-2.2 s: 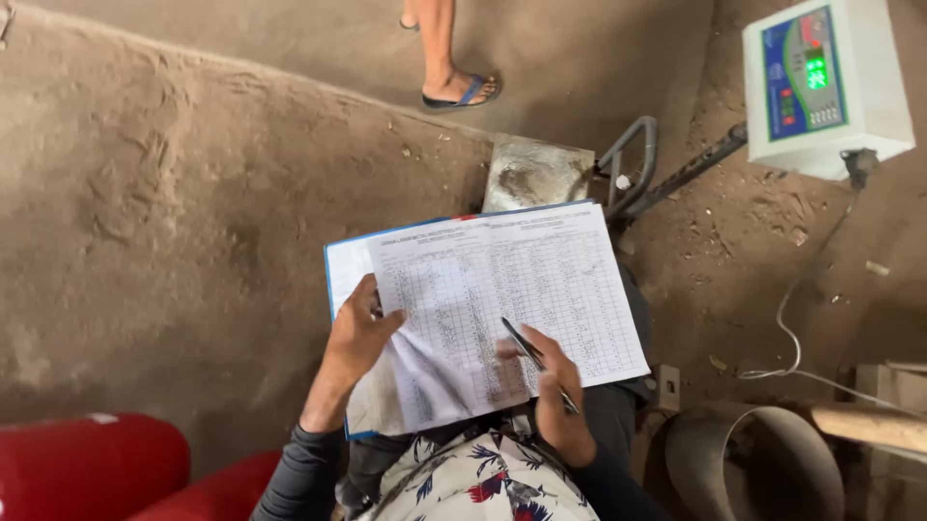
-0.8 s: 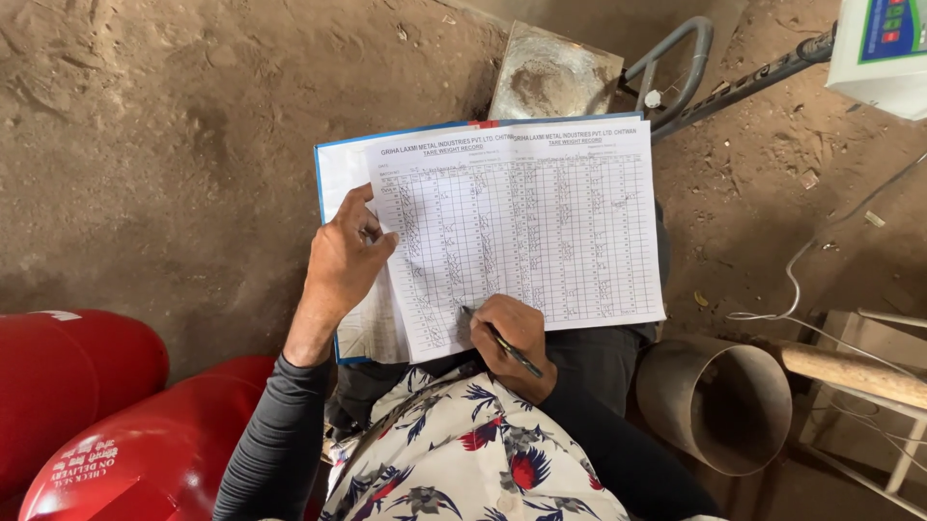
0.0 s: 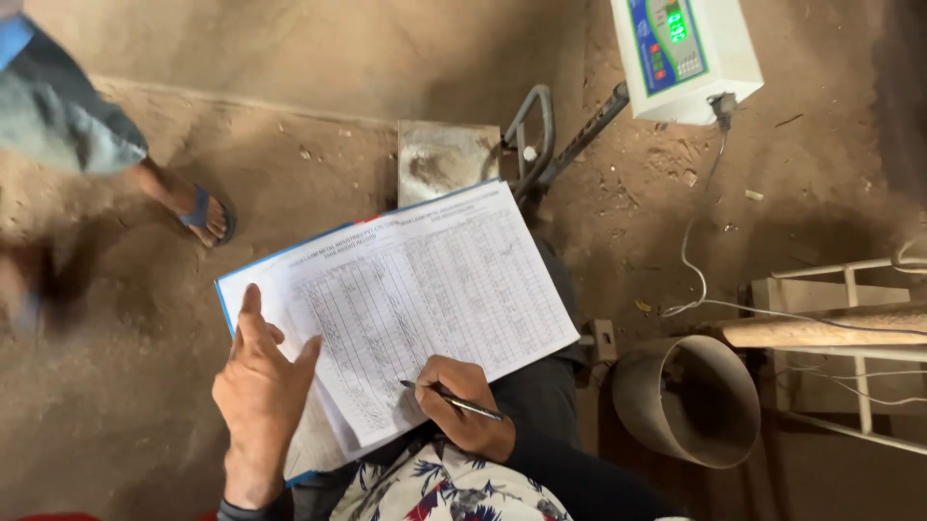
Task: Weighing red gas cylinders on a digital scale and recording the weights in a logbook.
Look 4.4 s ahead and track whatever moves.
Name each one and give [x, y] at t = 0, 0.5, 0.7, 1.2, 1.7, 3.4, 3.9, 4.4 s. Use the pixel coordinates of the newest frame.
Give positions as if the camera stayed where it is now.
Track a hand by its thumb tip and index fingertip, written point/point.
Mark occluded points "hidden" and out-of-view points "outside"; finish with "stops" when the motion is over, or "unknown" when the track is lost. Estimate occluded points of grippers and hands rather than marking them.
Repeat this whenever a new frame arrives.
black pen: [452, 399] [409, 343] [388, 346] [336, 310] [289, 287] outside [391, 149] [359, 264]
red gas cylinder: hidden hidden hidden outside outside [476, 94] [449, 73] [449, 73]
left hand: [321, 342]/[256, 293] [403, 317]/[417, 305] [397, 311]/[415, 296] [363, 299]/[372, 302] [311, 261]/[333, 271] outside/[456, 3] [396, 59]/[387, 34] [382, 251]/[398, 256]
right hand: [423, 391]/[427, 398] [408, 360]/[405, 319] [410, 343]/[408, 325] [377, 365]/[383, 361] [365, 367]/[354, 358] unknown

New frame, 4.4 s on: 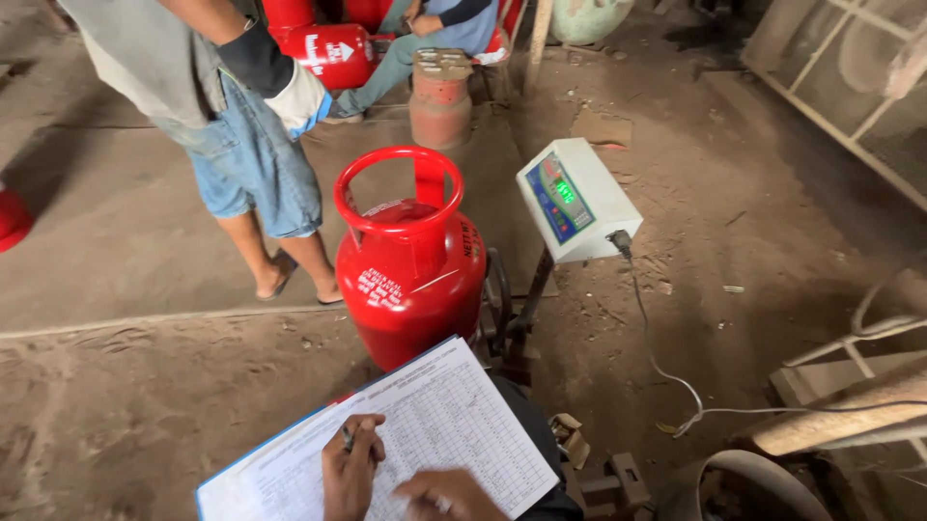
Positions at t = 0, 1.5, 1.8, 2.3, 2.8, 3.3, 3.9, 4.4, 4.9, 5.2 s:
black pen: [348, 439] [357, 445] [395, 488] outside [514, 499] [447, 439] stops
blue-covered logbook with record sheets: [394, 460] [394, 460] [394, 460] [416, 480] [404, 493] [401, 500] [397, 488] [392, 484] [394, 489] [377, 486]
left hand: [366, 421]/[383, 422] [363, 430]/[386, 410] [388, 464]/[427, 454] outside/[286, 505] outside [402, 473]/[374, 429] [408, 471]/[380, 426] [408, 471]/[380, 426] [409, 470]/[382, 426] [408, 475]/[380, 439]
right hand: [423, 486]/[416, 480] [409, 409]/[402, 399] [409, 508]/[400, 498] outside [487, 484]/[480, 468] [452, 440]/[436, 420] [428, 432]/[430, 437] [432, 426]/[431, 433] [431, 423]/[434, 432] [435, 434]/[432, 437]

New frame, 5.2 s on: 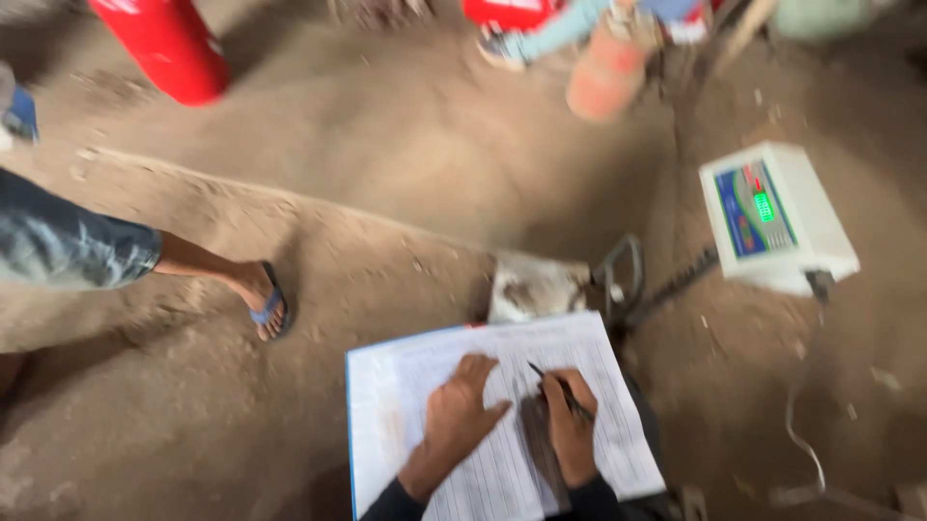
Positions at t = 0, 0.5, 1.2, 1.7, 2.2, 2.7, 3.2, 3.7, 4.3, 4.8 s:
black pen: [561, 391] [495, 386] [546, 367] [541, 372] [515, 384] [546, 314] [576, 247] [605, 182] [588, 162] [469, 342]
blue-covered logbook with record sheets: [495, 427] [495, 427] [495, 427] [495, 427] [495, 427] [495, 427] [495, 427] [495, 427] [504, 399] [503, 395]
red gas cylinder: hidden hidden outside outside outside outside [584, 228] [596, 231] [593, 231] [578, 207]
left hand: [508, 403]/[494, 362] [508, 362]/[520, 357] [532, 382]/[533, 372] [533, 385]/[537, 375] [532, 384]/[521, 385] [460, 285]/[450, 250] [580, 207]/[566, 190] [613, 183]/[594, 169] [610, 167]/[600, 156] [494, 330]/[506, 340]
right hand: [546, 380]/[541, 382] [517, 387]/[515, 364] [574, 327]/[582, 323] [573, 331]/[575, 328] [565, 346]/[566, 340] [561, 355]/[561, 347] [560, 357]/[559, 358] [557, 363]/[554, 364] [471, 413]/[477, 401] [473, 437]/[474, 429]

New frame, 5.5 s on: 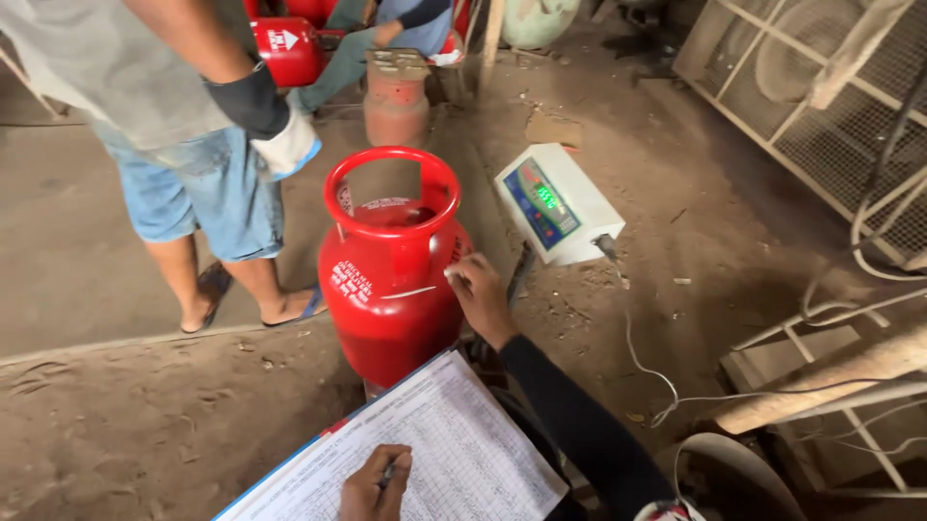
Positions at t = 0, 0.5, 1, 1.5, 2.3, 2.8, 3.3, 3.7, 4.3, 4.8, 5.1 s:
black pen: [387, 475] [390, 473] [376, 469] [505, 492] outside outside outside outside outside [405, 518] [389, 499]
blue-covered logbook with record sheets: [406, 470] [406, 470] [406, 470] [406, 470] [397, 512] [394, 502] [387, 503] [386, 503] [388, 501] [366, 503] [366, 503]
left hand: [406, 454]/[406, 457] [408, 459]/[406, 462] [388, 451]/[411, 426] [453, 499]/[453, 482] outside/[342, 496] outside outside outside outside [363, 510]/[349, 484] [393, 476]/[401, 468]
right hand: [450, 275]/[449, 271] [448, 267]/[447, 263] [435, 438]/[435, 432] [490, 506]/[502, 495] outside outside outside outside [384, 519]/outside [377, 517]/[381, 505] [406, 482]/[399, 462]

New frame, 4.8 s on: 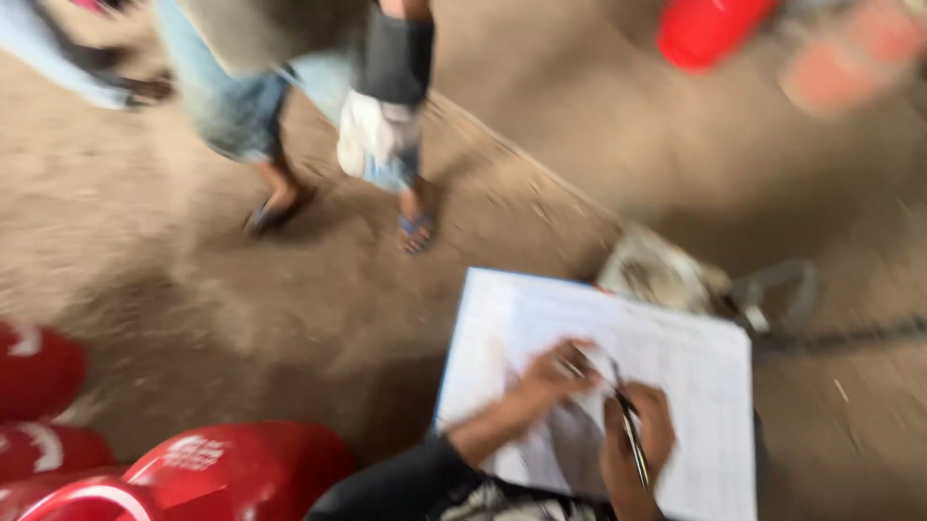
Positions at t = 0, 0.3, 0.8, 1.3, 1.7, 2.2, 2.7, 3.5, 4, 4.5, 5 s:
black pen: [630, 423] [596, 392] [562, 315] [602, 357] [609, 361] [587, 346] [665, 289] [816, 180] [782, 161] [584, 338] [585, 355]
red gas cylinder: hidden hidden hidden hidden [264, 234] [264, 234] [264, 234] [807, 246] [785, 237] [770, 239] [770, 239]
left hand: [596, 380]/[594, 353] [623, 384]/[630, 386] [587, 320]/[597, 334] [626, 360]/[620, 368] [631, 366]/[621, 371] [615, 353]/[612, 360] [713, 174]/[718, 135] [846, 192]/[850, 175] [815, 177]/[836, 149] [614, 338]/[621, 353] [578, 359]/[575, 360]

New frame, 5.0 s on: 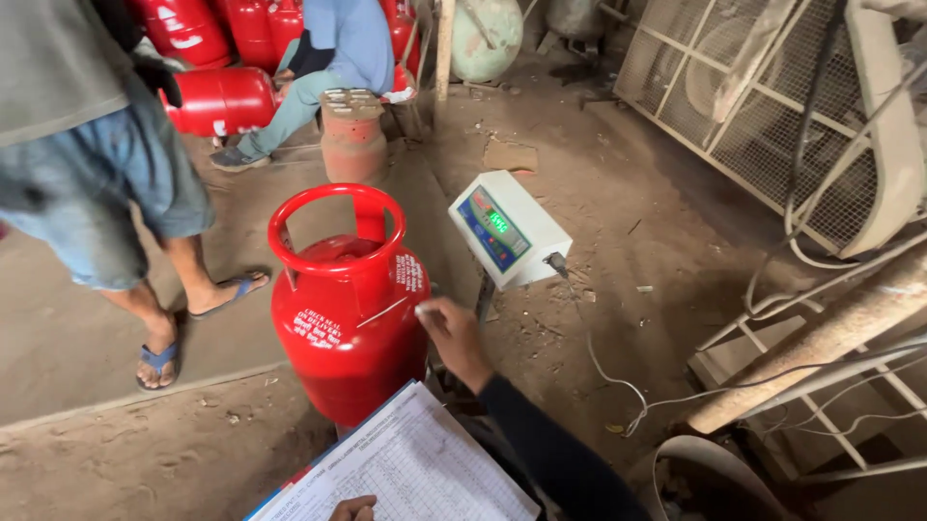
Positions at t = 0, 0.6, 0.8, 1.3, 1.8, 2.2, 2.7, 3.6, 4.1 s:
black pen: [344, 507] [365, 515] [361, 508] outside outside outside outside outside outside
blue-covered logbook with record sheets: [398, 478] [398, 478] [398, 478] [398, 478] [398, 478] outside outside outside outside
small white chalk piece: [422, 308] [407, 284] [420, 280] hidden hidden hidden hidden hidden hidden
left hand: [368, 493]/[372, 493] [384, 487]/[386, 491] [378, 484]/[380, 487] outside/[384, 488] outside outside outside outside outside
right hand: [419, 313]/[419, 309] [409, 286]/[409, 284] [422, 278]/[424, 277] outside outside outside outside outside outside

